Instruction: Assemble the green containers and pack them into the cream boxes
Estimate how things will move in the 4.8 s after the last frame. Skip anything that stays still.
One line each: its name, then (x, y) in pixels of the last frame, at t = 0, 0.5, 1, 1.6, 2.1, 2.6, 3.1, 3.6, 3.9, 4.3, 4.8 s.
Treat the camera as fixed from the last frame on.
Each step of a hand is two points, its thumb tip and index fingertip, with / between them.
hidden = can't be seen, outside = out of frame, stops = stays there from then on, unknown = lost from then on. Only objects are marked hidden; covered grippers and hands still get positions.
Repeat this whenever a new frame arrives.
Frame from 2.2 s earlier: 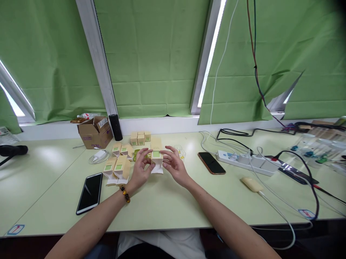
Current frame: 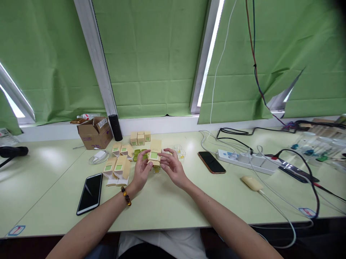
cream cardboard box with green label: (155, 154) (156, 154) (156, 155) (154, 152) (144, 148) (150, 154) (148, 152) (152, 157) (157, 166) stops
clear container with green lid: (157, 170) (157, 170) (157, 170) (157, 170) (157, 170) (157, 166) (157, 166) (166, 155) (168, 151) stops
left hand: (153, 161)/(150, 152) (154, 162)/(151, 153) (156, 163)/(154, 154) (157, 164)/(149, 151) (144, 153)/(140, 145) (148, 156)/(150, 151) (148, 156)/(145, 150) (152, 165)/(147, 153) (159, 175)/(157, 159) (156, 166)/(150, 155) (154, 165)/(156, 161)
right hand: (162, 164)/(159, 155) (160, 165)/(160, 156) (160, 164)/(160, 157) (160, 167)/(156, 159) (161, 168)/(158, 154) (157, 170)/(154, 162) (158, 171)/(156, 158) (165, 157)/(167, 150) (172, 151)/(173, 147) (169, 153)/(172, 147) (169, 153)/(171, 147)

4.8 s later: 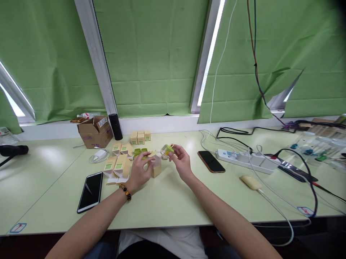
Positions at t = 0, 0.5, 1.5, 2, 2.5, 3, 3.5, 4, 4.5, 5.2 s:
clear container with green lid: (167, 151) (163, 154) (158, 164) (155, 167) (155, 169) (155, 169) (155, 169) hidden hidden hidden
left hand: (154, 164)/(156, 160) (155, 163)/(155, 155) (150, 167)/(154, 152) (150, 167)/(154, 152) (149, 167)/(154, 153) (148, 163)/(153, 153) (152, 166)/(153, 154) (152, 165)/(148, 155) (152, 165)/(151, 166) (149, 161)/(151, 160)
right hand: (169, 152)/(171, 147) (164, 159)/(166, 150) (159, 170)/(158, 163) (159, 164)/(156, 166) (156, 166)/(154, 167) (166, 157)/(165, 155) (160, 162)/(161, 157) (156, 166)/(159, 158) (160, 167)/(158, 161) (159, 167)/(159, 167)

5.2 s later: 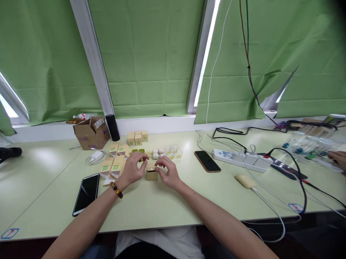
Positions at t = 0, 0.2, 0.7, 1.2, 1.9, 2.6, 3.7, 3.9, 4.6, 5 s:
cream cardboard box with green label: (152, 173) (152, 173) (152, 173) (152, 173) (153, 171) (155, 167) (156, 167) (155, 167) (151, 140) (151, 141)
left hand: (146, 161)/(148, 161) (148, 164)/(150, 162) (146, 172)/(148, 169) (146, 172)/(149, 171) (142, 171)/(147, 164) (142, 171)/(147, 166) (144, 170)/(148, 170) stops
right hand: (157, 167)/(157, 167) (157, 168)/(156, 168) (158, 169)/(156, 171) (158, 171)/(156, 174) (159, 176)/(162, 173) (165, 170)/(166, 171) (163, 171)/(159, 161) (160, 170)/(159, 163) (154, 141)/(154, 136) (155, 144)/(153, 142)

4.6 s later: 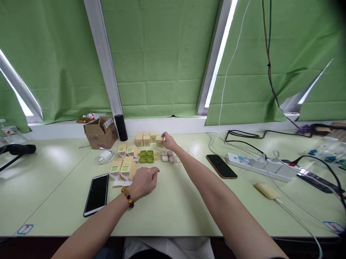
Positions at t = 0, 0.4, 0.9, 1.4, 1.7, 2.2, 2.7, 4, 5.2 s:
green square lid: (150, 159) (150, 159) (150, 159) (150, 159) (150, 159) (151, 159) (156, 158) (167, 163) (158, 159)
left hand: (155, 173)/(158, 173) (155, 173)/(158, 173) (155, 173)/(158, 173) (155, 174)/(159, 174) (155, 175)/(158, 176) (147, 163)/(146, 165) (149, 167)/(152, 168) (164, 167)/(165, 157) (160, 165)/(156, 155)
right hand: (162, 142)/(162, 137) (163, 146)/(160, 143) (159, 147)/(156, 145) (159, 150)/(154, 145) (163, 151)/(159, 148) (165, 174)/(163, 173) (164, 169)/(164, 157) (174, 157)/(168, 167) (171, 161)/(169, 160)

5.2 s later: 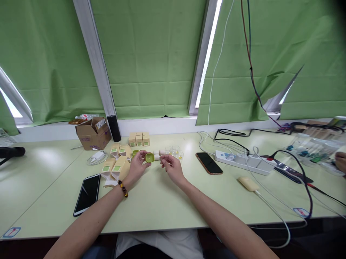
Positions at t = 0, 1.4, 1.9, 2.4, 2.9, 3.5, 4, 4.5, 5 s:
green square lid: (150, 158) (145, 153) (147, 155) (149, 156) (152, 159) (153, 162) (154, 164) (154, 164) (152, 159)
small gold knob: hidden (156, 162) (160, 156) (161, 153) (156, 157) hidden hidden hidden hidden
left hand: (151, 163)/(147, 154) (147, 158)/(142, 150) (149, 160)/(145, 152) (150, 161)/(146, 153) (152, 164)/(152, 156) (153, 166)/(154, 157) (155, 167)/(155, 158) (155, 167)/(156, 158) (152, 163)/(152, 153)
right hand: (161, 160)/(160, 159) (156, 158)/(158, 159) (160, 156)/(160, 154) (163, 153)/(161, 153) (158, 159)/(155, 157) (158, 160)/(156, 162) (158, 161)/(156, 165) (158, 162)/(155, 166) (159, 163)/(155, 157)

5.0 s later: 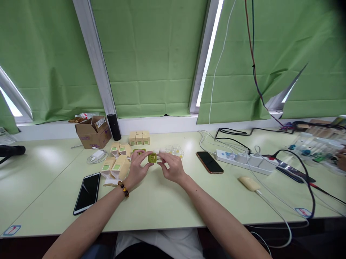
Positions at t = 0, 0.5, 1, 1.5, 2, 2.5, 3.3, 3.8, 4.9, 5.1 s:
left hand: (152, 162)/(153, 152) (154, 163)/(151, 149) (151, 159)/(151, 160) (148, 157)/(148, 161) (148, 159)/(148, 151) (153, 163)/(153, 153) (153, 163)/(153, 154) (153, 162)/(153, 154) (149, 161)/(151, 150) (147, 160)/(149, 151)

